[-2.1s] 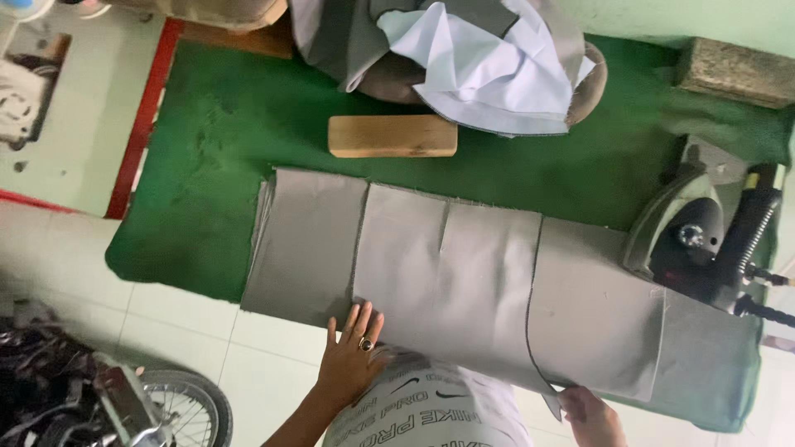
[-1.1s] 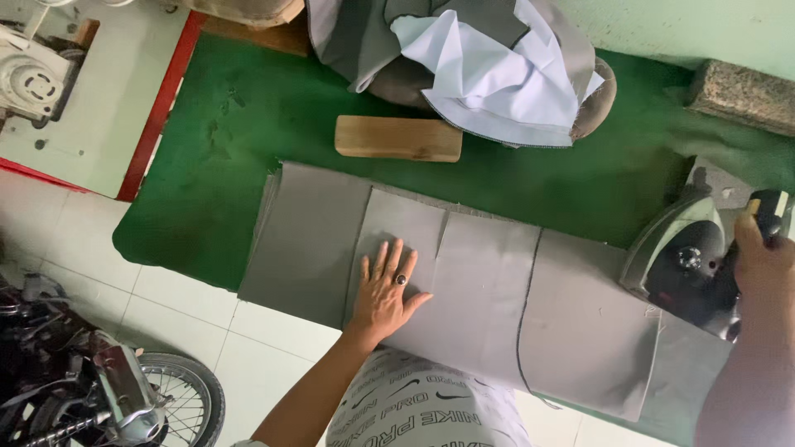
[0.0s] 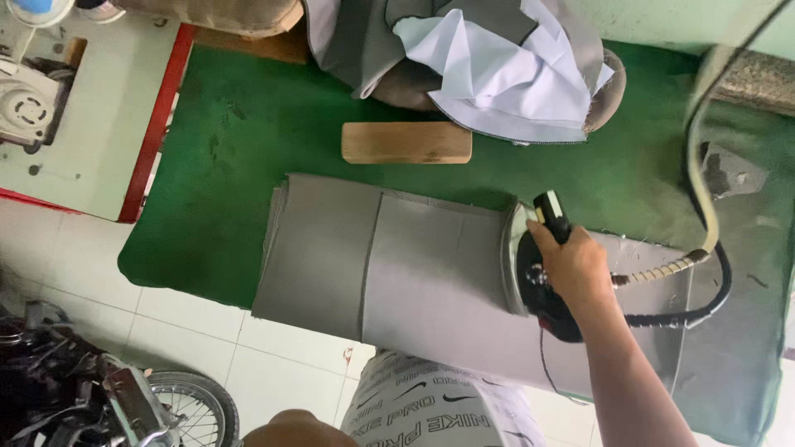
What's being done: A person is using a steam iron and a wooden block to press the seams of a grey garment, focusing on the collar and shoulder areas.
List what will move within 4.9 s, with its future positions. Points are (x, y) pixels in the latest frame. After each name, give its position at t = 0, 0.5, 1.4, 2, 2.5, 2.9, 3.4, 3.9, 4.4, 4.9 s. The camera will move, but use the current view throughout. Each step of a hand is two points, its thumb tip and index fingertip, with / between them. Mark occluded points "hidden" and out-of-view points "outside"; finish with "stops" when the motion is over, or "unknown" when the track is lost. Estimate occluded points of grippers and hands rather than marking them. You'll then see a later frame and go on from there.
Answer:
black and steel steam iron: (544, 273) (527, 264) (511, 331) (413, 288) (383, 260) (469, 337) (492, 291) (501, 308) (463, 328) (449, 285)
right hand: (532, 229)/(561, 251) (516, 222)/(548, 237) (493, 301)/(511, 319) (380, 263)/(413, 265) (349, 232)/(378, 240) (436, 333)/(469, 333) (479, 256)/(504, 281) (499, 298)/(490, 276) (435, 322)/(468, 322) (420, 269)/(454, 271)

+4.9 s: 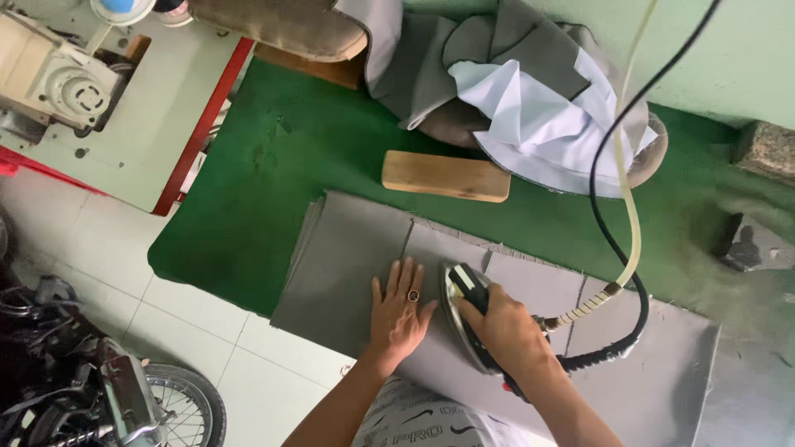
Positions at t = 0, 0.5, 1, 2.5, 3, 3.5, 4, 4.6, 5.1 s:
black and steel steam iron: (482, 323) (486, 308) (484, 295) (586, 318) (634, 350) (506, 371) (438, 253) (452, 360) (563, 340)
wooden block: (445, 176) (445, 176) (432, 181) (484, 319) (510, 252) (408, 227) (335, 233) (333, 238) (429, 344)
left hand: (436, 308)/(422, 272) (429, 268)/(418, 241) (423, 216)/(424, 169) (455, 330)/(487, 306) (487, 275)/(509, 242) (399, 258)/(395, 220) (340, 269)/(318, 236) (336, 273)/(315, 237) (407, 367)/(427, 334)
right hand: (456, 303)/(487, 309) (464, 300)/(486, 299) (463, 289)/(485, 285) (576, 313)/(586, 313) (626, 337)/(644, 342) (480, 375)/(494, 367) (422, 236)/(448, 237) (425, 377)/(441, 362) (562, 345)/(561, 346)

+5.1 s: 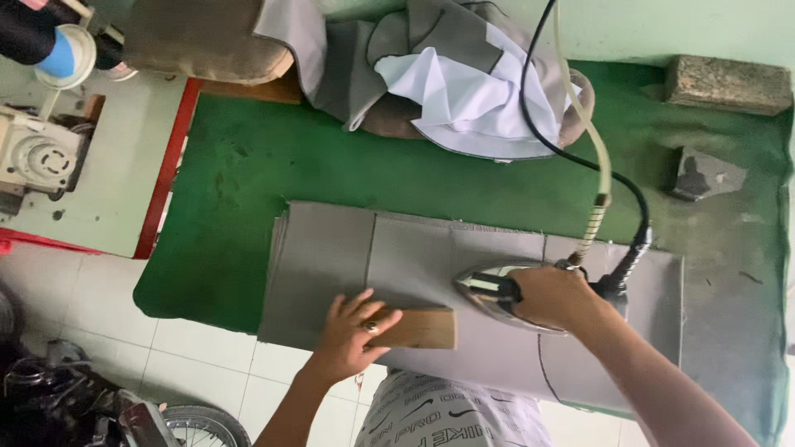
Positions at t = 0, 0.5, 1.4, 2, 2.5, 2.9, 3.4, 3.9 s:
black and steel steam iron: (519, 298) (527, 271) (408, 314) (448, 319) (439, 291) (470, 268) (522, 280) (660, 271)
wooden block: (401, 328) (418, 290) (364, 220) (364, 220) (365, 220) (366, 218) (432, 307) (482, 276)
left hand: (387, 354)/(397, 319) (406, 318)/(416, 284) (366, 253)/(351, 216) (366, 252)/(352, 218) (366, 252)/(352, 217) (367, 252)/(351, 215) (417, 325)/(435, 292) (465, 296)/(485, 263)
right hand: (518, 302)/(520, 304) (510, 263)/(526, 261) (378, 329)/(396, 319) (431, 322)/(443, 315) (419, 292)/(440, 284) (453, 268)/(471, 252) (504, 266)/(528, 261) (671, 245)/(691, 265)

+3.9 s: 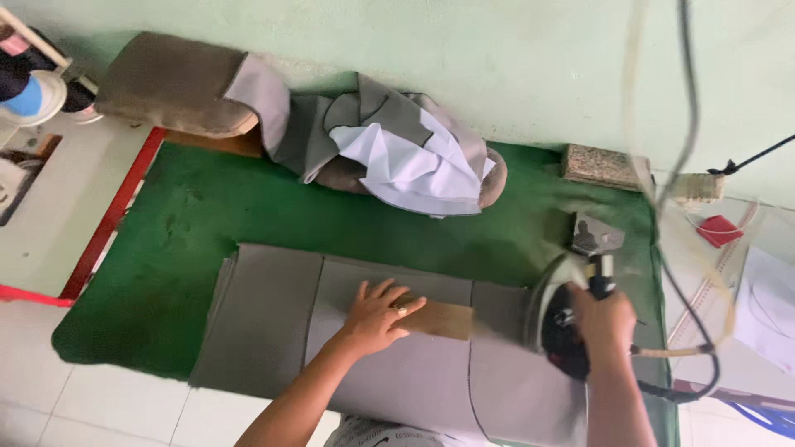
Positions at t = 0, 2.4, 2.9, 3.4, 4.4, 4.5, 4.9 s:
black and steel steam iron: (571, 317) hidden hidden hidden (588, 299) stops
wooden block: (422, 318) (232, 269) stops
rectangular white fabric patch: hidden hidden hidden hidden (420, 344) (421, 345) (401, 372)
tapered white fabric strip: hidden (288, 87) (311, 104) (286, 244) (273, 277) (264, 266) (281, 289)
grey garment with white lining: (388, 149) (400, 144) (421, 169) (389, 141) (397, 157) stops
left hand: (407, 338)/(426, 307) (359, 199)/(364, 205) (326, 109)/(323, 107) (285, 257)/(280, 242) (280, 288)/(273, 272) (274, 292)/(249, 253) (391, 391)/(395, 371)

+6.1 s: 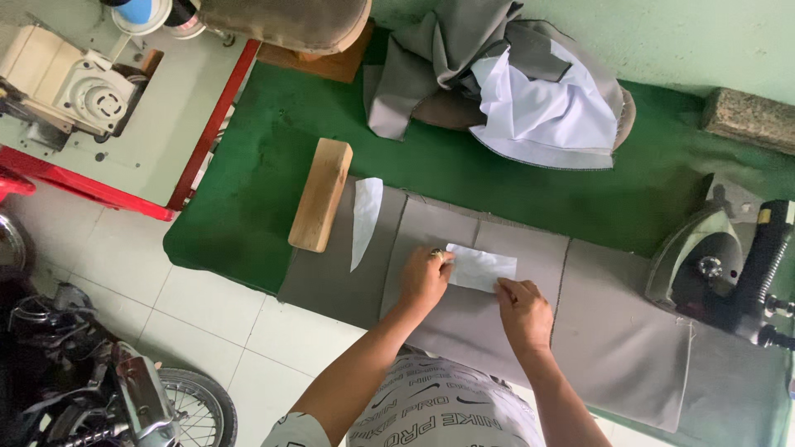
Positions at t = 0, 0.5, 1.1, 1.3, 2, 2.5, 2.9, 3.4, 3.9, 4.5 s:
black and steel steam iron: (714, 269) (714, 269) (714, 269) (714, 269) (714, 269) (714, 269) (714, 269) (618, 308) (531, 299) (511, 307)
left hand: (450, 271)/(452, 264) (455, 269)/(455, 265) (372, 251)/(376, 258) (411, 268)/(411, 260) (477, 316)/(473, 276) (485, 319)/(482, 271) (483, 317)/(480, 273) (485, 317)/(481, 271) (485, 309)/(471, 263) (463, 287)/(446, 252)
right hand: (499, 294)/(503, 287) (505, 298)/(512, 290) (470, 304)/(485, 274) (464, 309)/(482, 275) (473, 317)/(491, 281) (483, 317)/(497, 280) (719, 254)/(781, 251) (637, 274)/(642, 316) (541, 300)/(534, 268) (500, 306)/(522, 302)

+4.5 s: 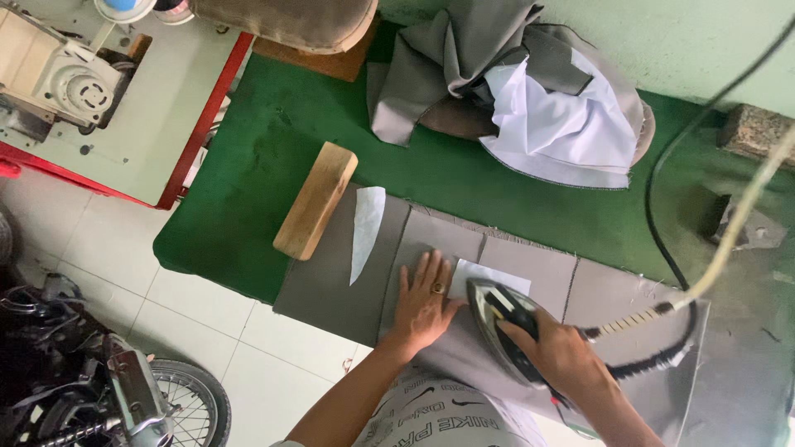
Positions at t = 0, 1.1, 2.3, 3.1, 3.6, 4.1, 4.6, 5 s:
black and steel steam iron: (515, 333) (494, 298) (546, 328) (543, 320) (551, 323) stops
tapered white fabric strip: (366, 230) (366, 230) (366, 230) (369, 218) (413, 283) (406, 316) (439, 257) (436, 268)
left hand: (465, 305)/(449, 267) (519, 372)/(497, 382) (358, 272)/(348, 253) (367, 225)/(344, 215) (406, 303)/(407, 279) (391, 323)/(401, 296) (406, 246)/(412, 248) (406, 275)/(412, 271)
right hand: (505, 333)/(527, 326) (461, 286)/(489, 288) (545, 305)/(558, 320) (537, 292)/(560, 299) (466, 308)/(470, 286) (431, 321)/(430, 319) (468, 269)/(468, 274) (464, 289)/(484, 282)

